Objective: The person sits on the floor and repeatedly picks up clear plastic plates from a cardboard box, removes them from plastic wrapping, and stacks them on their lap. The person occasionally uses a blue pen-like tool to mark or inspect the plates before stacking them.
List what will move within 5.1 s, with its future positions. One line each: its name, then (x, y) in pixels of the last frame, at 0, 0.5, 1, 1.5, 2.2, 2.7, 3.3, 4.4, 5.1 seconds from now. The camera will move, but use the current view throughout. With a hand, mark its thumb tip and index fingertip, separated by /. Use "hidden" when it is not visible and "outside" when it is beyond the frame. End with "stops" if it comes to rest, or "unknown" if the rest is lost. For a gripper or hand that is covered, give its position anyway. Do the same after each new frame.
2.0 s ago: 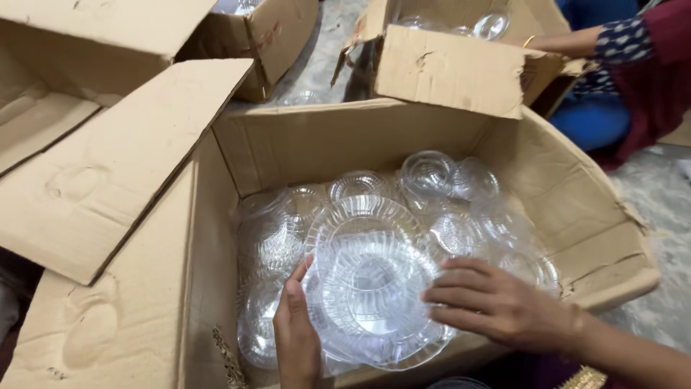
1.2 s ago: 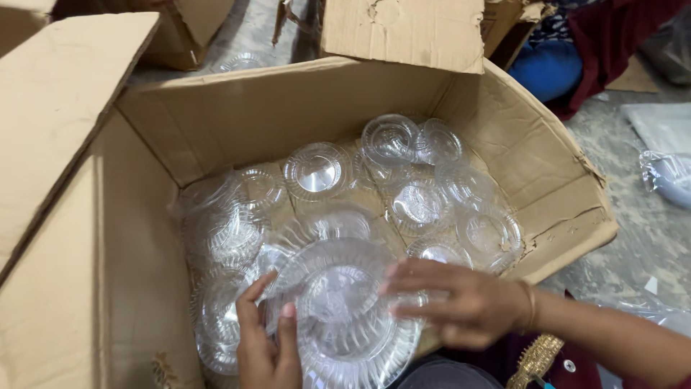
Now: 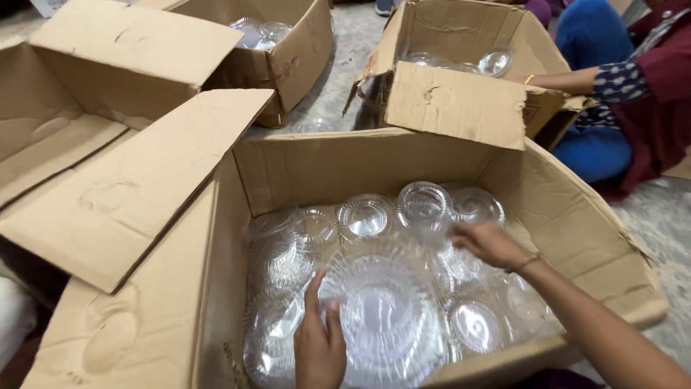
stack of clear plastic plates: (380, 316) (430, 364) outside outside outside outside outside outside outside
clear plastic wrapping: (443, 238) (504, 257) stops
left hand: (334, 300)/(319, 270) (355, 320)/(356, 281) outside outside outside outside outside outside outside
right hand: (443, 240)/(438, 230) (486, 382)/(458, 364) outside outside outside outside outside outside outside

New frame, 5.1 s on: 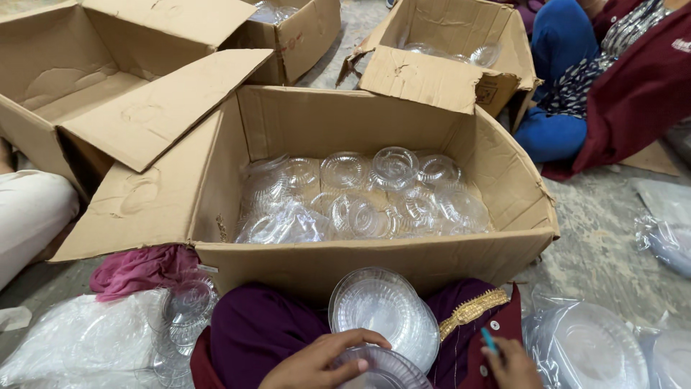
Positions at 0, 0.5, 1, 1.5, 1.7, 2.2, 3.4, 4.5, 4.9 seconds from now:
stack of clear plastic plates: (373, 374) (383, 373) (341, 372) (276, 370) (302, 379) outside stops
clear plastic plate: hidden hidden (431, 348) (410, 345) (405, 349) (398, 347) (397, 299) (371, 305) (373, 306)
blue pen-like tool: (490, 343) (442, 356) (491, 340) (486, 335) (481, 335) (456, 338) (459, 330) (445, 349) (449, 355)
left hand: (367, 364)/(383, 344) (377, 359)/(393, 335) (348, 367)/(355, 334) (281, 345)/(294, 321) (310, 373)/(324, 347) (368, 333)/(380, 306) (381, 324)/(383, 290) (367, 330)/(359, 299) (367, 333)/(362, 303)
right hand: (471, 333)/(477, 317) (415, 361)/(414, 345) (463, 332)/(462, 320) (460, 325)/(459, 313) (456, 327)/(454, 315) (431, 332)/(428, 316) (446, 305)/(448, 292) (423, 327)/(430, 321) (428, 333)/(434, 328)

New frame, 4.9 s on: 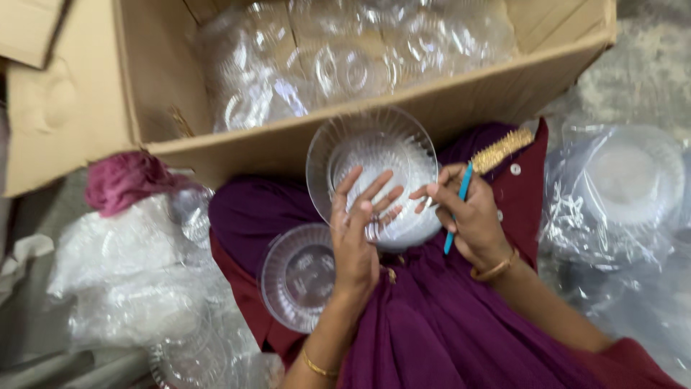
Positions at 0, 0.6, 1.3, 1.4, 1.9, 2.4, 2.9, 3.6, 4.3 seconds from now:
clear plastic plate: (371, 171) (320, 177) (321, 178) (365, 169) (396, 186) (377, 188) (383, 189) (383, 193) (387, 177)
blue pen-like tool: (458, 207) (459, 212) (489, 190) (484, 202) (477, 214) (470, 213) (459, 219) (455, 226) (463, 218)
left hand: (367, 200)/(359, 170) (330, 194)/(315, 168) (321, 195)/(310, 165) (354, 202)/(350, 171) (391, 221)/(374, 180) (367, 217)/(362, 184) (383, 222)/(367, 187) (384, 224)/(369, 191) (383, 209)/(389, 185)
right hand: (434, 188)/(440, 181) (441, 188)/(441, 189) (493, 156)/(475, 150) (476, 172)/(460, 157) (462, 188)/(446, 168) (445, 238)/(450, 211) (418, 268)/(446, 218) (414, 267)/(446, 227) (437, 239)/(453, 225)

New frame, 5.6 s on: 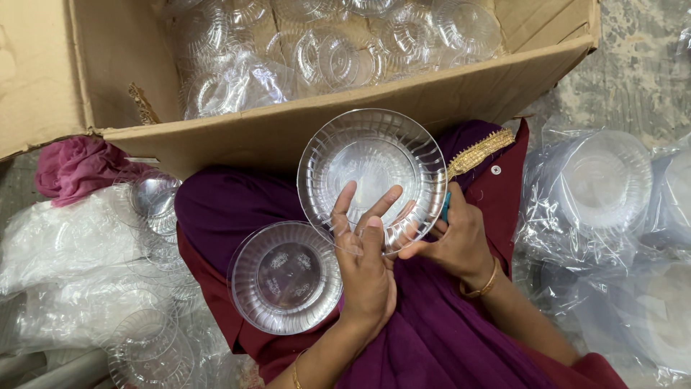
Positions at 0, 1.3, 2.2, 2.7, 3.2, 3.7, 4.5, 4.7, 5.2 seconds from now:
clear plastic plate: (371, 183) (376, 181) (384, 185) (379, 183) (385, 182) (367, 177) (372, 173) (374, 170) (457, 161)
blue pen-like tool: (445, 206) (475, 206) (461, 212) (453, 214) (461, 206) (437, 216) (441, 215) (436, 220) (514, 199)
left hand: (371, 217)/(352, 184) (365, 210)/(366, 183) (371, 211)/(375, 185) (375, 215)/(372, 186) (379, 211)/(377, 184) (373, 209)/(363, 184) (374, 210)/(375, 184) (378, 204)/(379, 179) (422, 230)/(414, 188)
right hand: (401, 255)/(428, 194) (471, 190)/(459, 172) (424, 246)/(438, 199) (413, 256)/(432, 202) (423, 252)/(447, 205) (412, 239)/(429, 215) (407, 242)/(435, 206) (406, 239)/(427, 212) (501, 171)/(505, 170)

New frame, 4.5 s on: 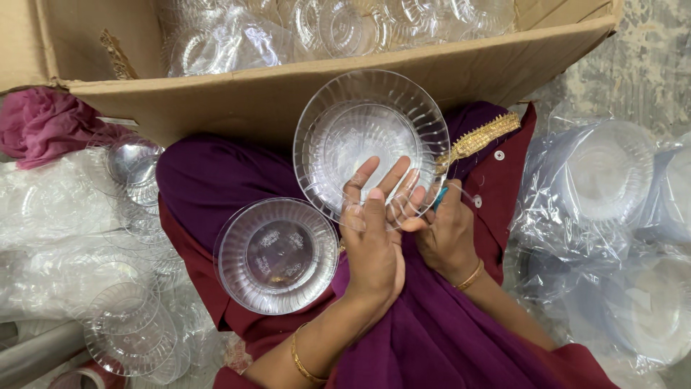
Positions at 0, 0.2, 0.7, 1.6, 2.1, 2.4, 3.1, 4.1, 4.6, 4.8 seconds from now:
clear plastic plate: (371, 150) (374, 147) (460, 144) (352, 221) (370, 225) (373, 195) (370, 179) (380, 175) stops
blue pen-like tool: (439, 199) (434, 203) (515, 186) (437, 200) (450, 190) (460, 170) (437, 211) (449, 209) stops
left hand: (373, 190)/(375, 163) (377, 184)/(379, 157) (423, 213)/(417, 169) (291, 172)/(298, 151) (309, 179)/(314, 160) (323, 190)/(337, 172) (343, 195)/(341, 170) (354, 196)/(348, 173) stops
right hand: (404, 224)/(434, 189) (403, 222)/(424, 195) (505, 157)/(508, 156) (415, 171)/(398, 173) (418, 171)/(412, 165) (428, 150)/(420, 151) (394, 250)/(424, 202) (406, 240)/(428, 194) (404, 239)/(442, 219) (405, 236)/(438, 213)

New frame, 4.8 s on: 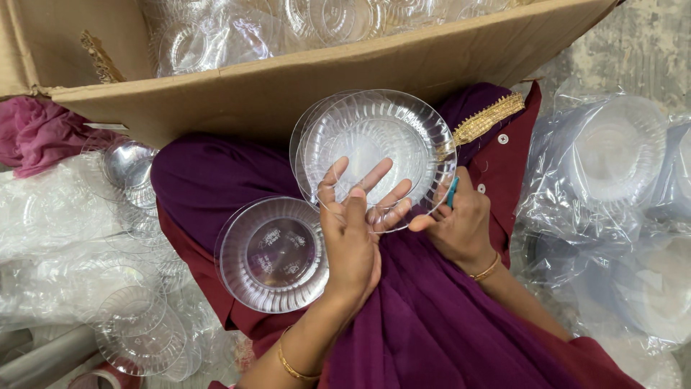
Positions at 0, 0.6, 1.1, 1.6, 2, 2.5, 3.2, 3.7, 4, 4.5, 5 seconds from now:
clear plastic plate: (378, 161) (374, 158) (372, 154) (367, 155) (368, 154) (362, 153) (363, 135) (363, 157) stops
clear plastic plate: hidden hidden hidden hidden hidden hidden hidden (286, 248) (250, 216) (326, 233) (412, 141)
blue pen-like tool: (451, 192) (443, 193) (442, 190) (438, 192) (440, 187) (432, 188) (436, 193) (450, 145) (445, 162) (397, 192) (479, 172)
left hand: (354, 186)/(344, 158) (354, 188)/(339, 160) (354, 184)/(340, 156) (351, 185)/(335, 157) (355, 184)/(337, 156) (350, 184)/(333, 155) (350, 171)/(327, 137) (259, 213)/(245, 197) (205, 183)/(204, 179) (264, 177)/(279, 158) (345, 179)/(325, 125)
right hand: (410, 225)/(443, 199) (403, 223)/(434, 195) (396, 234)/(430, 185) (392, 222)/(420, 183) (394, 219)/(426, 174) (391, 214)/(415, 178) (413, 192)/(418, 183) (418, 148)/(442, 118) (413, 160)/(419, 145) (370, 198)/(361, 170) (464, 134)/(460, 125)

